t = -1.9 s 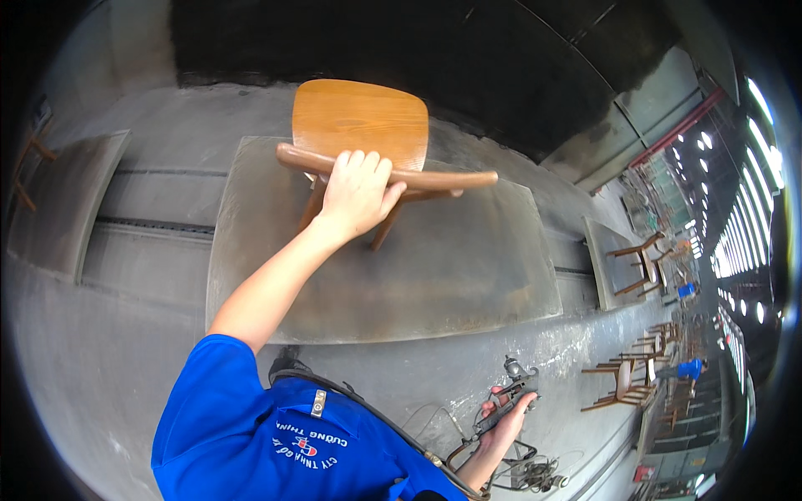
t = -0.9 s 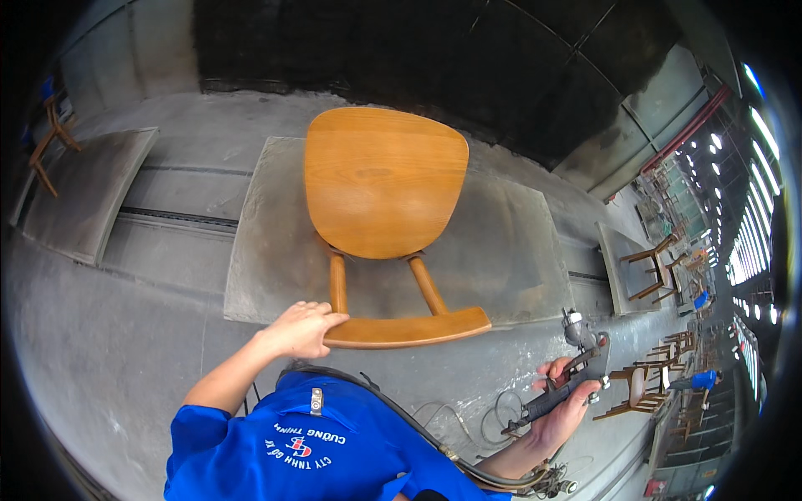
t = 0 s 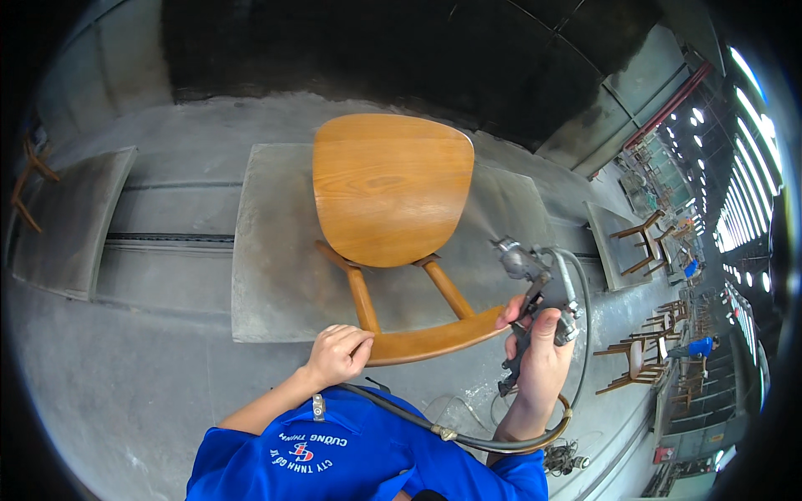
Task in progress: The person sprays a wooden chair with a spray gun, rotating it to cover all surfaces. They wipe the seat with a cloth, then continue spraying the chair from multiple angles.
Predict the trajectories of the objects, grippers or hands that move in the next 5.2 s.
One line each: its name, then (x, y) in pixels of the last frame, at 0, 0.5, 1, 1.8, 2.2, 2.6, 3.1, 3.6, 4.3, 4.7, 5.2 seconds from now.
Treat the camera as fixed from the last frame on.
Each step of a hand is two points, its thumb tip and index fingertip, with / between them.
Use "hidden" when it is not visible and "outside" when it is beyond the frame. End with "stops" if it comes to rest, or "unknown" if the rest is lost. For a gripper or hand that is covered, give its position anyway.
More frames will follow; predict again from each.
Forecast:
wooden chair: (392, 218) (397, 220) (402, 219) (407, 220) (412, 222) (417, 225) (423, 226) (424, 225) (429, 225) (436, 223) (453, 228)
spray gun with hose: (539, 294) (553, 339) (568, 348) (572, 362) (538, 368) (518, 383) (533, 381) (536, 372) (499, 365) (555, 357) (592, 368)
left hand: (369, 341)/(370, 337) (373, 342)/(374, 339) (376, 339)/(378, 337) (387, 339)/(387, 336) (389, 341)/(391, 339) (389, 344)/(391, 341) (390, 348)/(392, 344) (391, 353)/(394, 349) (401, 363)/(404, 359) (408, 357)/(411, 353) (415, 346)/(417, 344)
right hand: (556, 308)/(527, 310) (567, 362)/(531, 346) (572, 356)/(577, 329) (574, 370)/(581, 346) (546, 386)/(541, 362) (530, 404)/(515, 367) (539, 395)/(514, 389) (538, 381)/(532, 363) (497, 369)/(498, 348) (550, 362)/(561, 341) (595, 375)/(585, 360)

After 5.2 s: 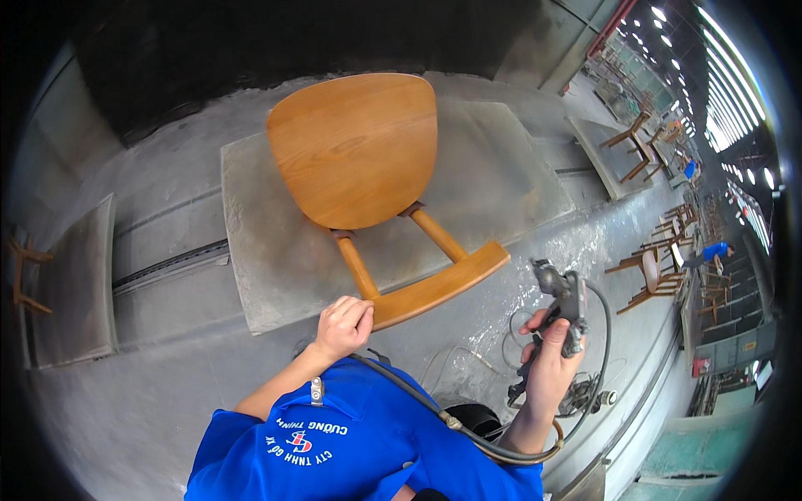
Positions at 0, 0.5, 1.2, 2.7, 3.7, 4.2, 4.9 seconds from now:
wooden chair: (360, 178) (366, 165) (334, 107) (333, 116) stops
spray gun with hose: (564, 306) (571, 265) (592, 241) (561, 224) (529, 261) (376, 238) (115, 288)
notched beige card: hidden hidden hidden (380, 160) (350, 197) (221, 283) (83, 382)
left hand: (370, 309)/(370, 306) (362, 283)/(362, 280) (299, 146)/(330, 131) (377, 172)/(374, 176) (372, 233)/(377, 231) (268, 295)/(270, 297) (133, 373)/(140, 368)
right hand: (566, 315)/(555, 295) (579, 280)/(555, 289) (607, 248)/(582, 240) (578, 219)/(561, 223) (542, 248)/(528, 261) (377, 218)/(374, 238) (107, 278)/(121, 288)

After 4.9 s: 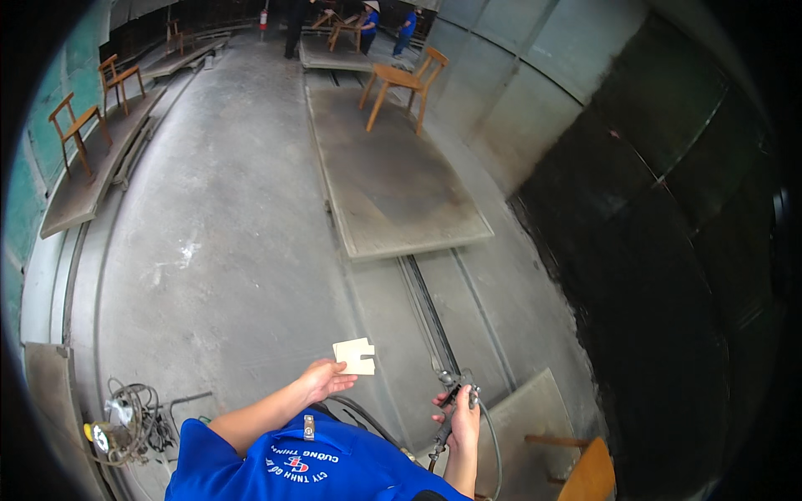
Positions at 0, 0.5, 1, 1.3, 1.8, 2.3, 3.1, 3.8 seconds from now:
spray gun with hose: (456, 388) (384, 256) (312, 158) (299, 139) (370, 118) (382, 118) (320, 116) (257, 175)
notched beige card: (355, 357) (332, 295) (270, 132) (262, 99) (316, 81) (348, 62) (378, 54) hidden
left hand: (344, 362)/(348, 364) (322, 320)/(322, 322) (249, 197)/(248, 201) (249, 161)/(248, 166) (309, 128)/(306, 135) (339, 97)/(340, 102) (348, 154)/(349, 154) (333, 230)/(329, 230)
right hand: (469, 385)/(454, 390) (394, 242)/(380, 253) (310, 152)/(302, 163) (296, 131)/(292, 146) (374, 115)/(368, 123) (385, 114)/(378, 123) (318, 112)/(315, 117) (252, 172)/(254, 169)

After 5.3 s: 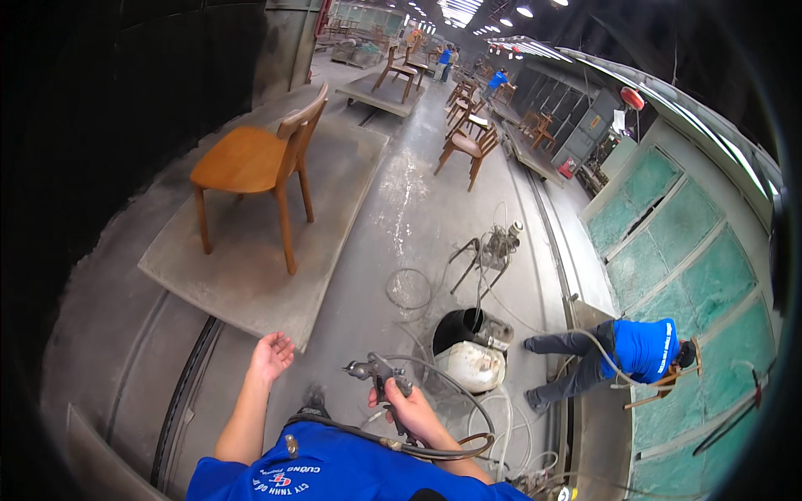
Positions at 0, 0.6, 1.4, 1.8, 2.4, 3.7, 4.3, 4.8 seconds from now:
wooden chair: (253, 165) (253, 165) (262, 149) (259, 171) (260, 161) (209, 164) (210, 158) (217, 151)
spray gun with hose: (381, 373) (462, 244) (431, 153) (410, 135) (400, 116) (423, 129) (420, 120) (428, 109)
left hand: (274, 332)/(281, 333) (339, 146)/(339, 148) (321, 106)/(315, 107) (247, 117)/(243, 117) (286, 112)/(281, 106) (181, 88)/(166, 93) (185, 78)/(170, 83) (192, 75)/(177, 80)
right hand: (389, 381)/(372, 388) (469, 243)/(454, 250) (436, 151)/(428, 162) (414, 132)/(408, 143) (403, 113)/(395, 121) (432, 120)/(422, 135) (427, 112)/(421, 126) (443, 101)/(425, 116)

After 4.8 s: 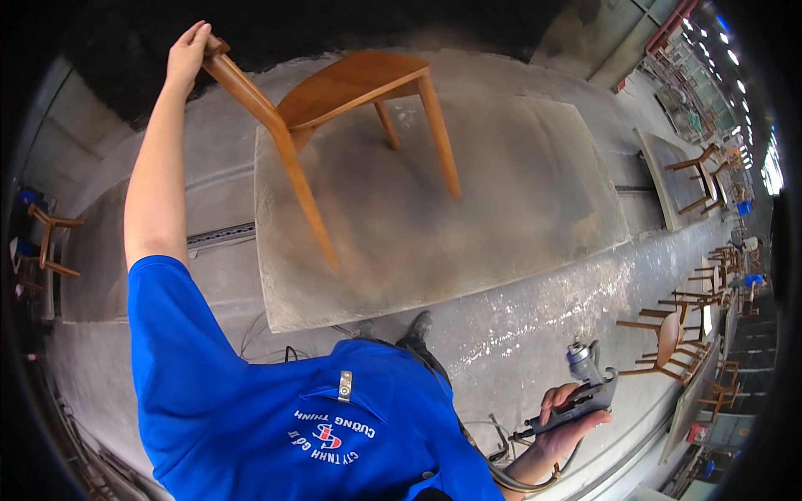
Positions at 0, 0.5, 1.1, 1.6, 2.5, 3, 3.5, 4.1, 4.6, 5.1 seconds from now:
wooden chair: (341, 98) (342, 98) (340, 101) (339, 104) (377, 93) (368, 87) (342, 86) (299, 115) (314, 117) (454, 107)
spray gun with hose: (586, 388) (578, 393) (509, 392) (529, 389) (579, 406) (514, 344) (466, 242) (563, 214) (552, 305) (463, 353)
right hand: (613, 420)/(565, 389) (600, 435)/(559, 385) (527, 403)/(503, 399) (559, 412)/(509, 405) (581, 454)/(574, 383) (515, 344)/(503, 348) (459, 253)/(464, 243) (577, 219)/(549, 226) (543, 304)/(541, 304) (448, 366)/(468, 359)

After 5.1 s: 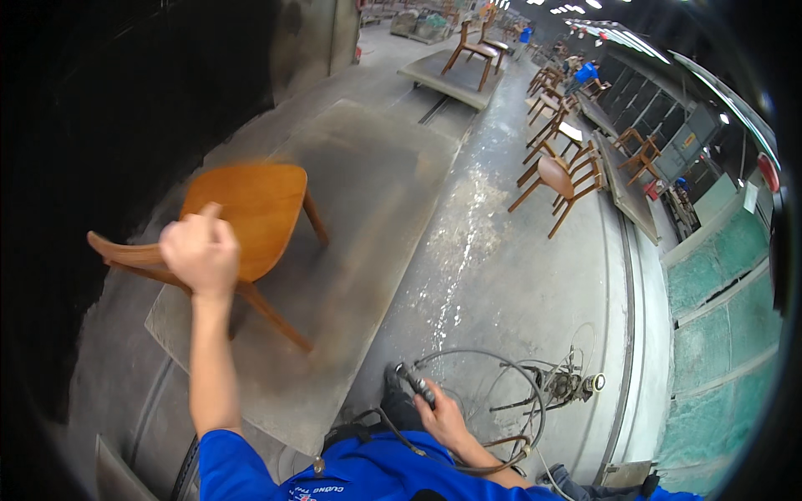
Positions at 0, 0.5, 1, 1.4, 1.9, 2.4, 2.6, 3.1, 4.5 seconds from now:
wooden chair: (241, 228) (260, 209) stops
spray gun with hose: (416, 383) (450, 392) (429, 423) (460, 409) (448, 423) (446, 406) (464, 387) (514, 385) (628, 316)
left hand: (210, 222)/(215, 206) (449, 394)/(454, 371) (441, 425)/(437, 416) (479, 417)/(476, 408) (486, 444)/(481, 443) (401, 430)/(406, 434) (398, 443)/(403, 455) (517, 438)/(498, 461) (355, 378)/(363, 371)
right hand: (416, 401)/(423, 382) (434, 393)/(430, 389) (421, 428)/(407, 416) (451, 414)/(445, 412) (455, 418)/(449, 420) (464, 417)/(451, 419) (473, 398)/(460, 404) (517, 394)/(513, 401) (654, 332)/(610, 321)

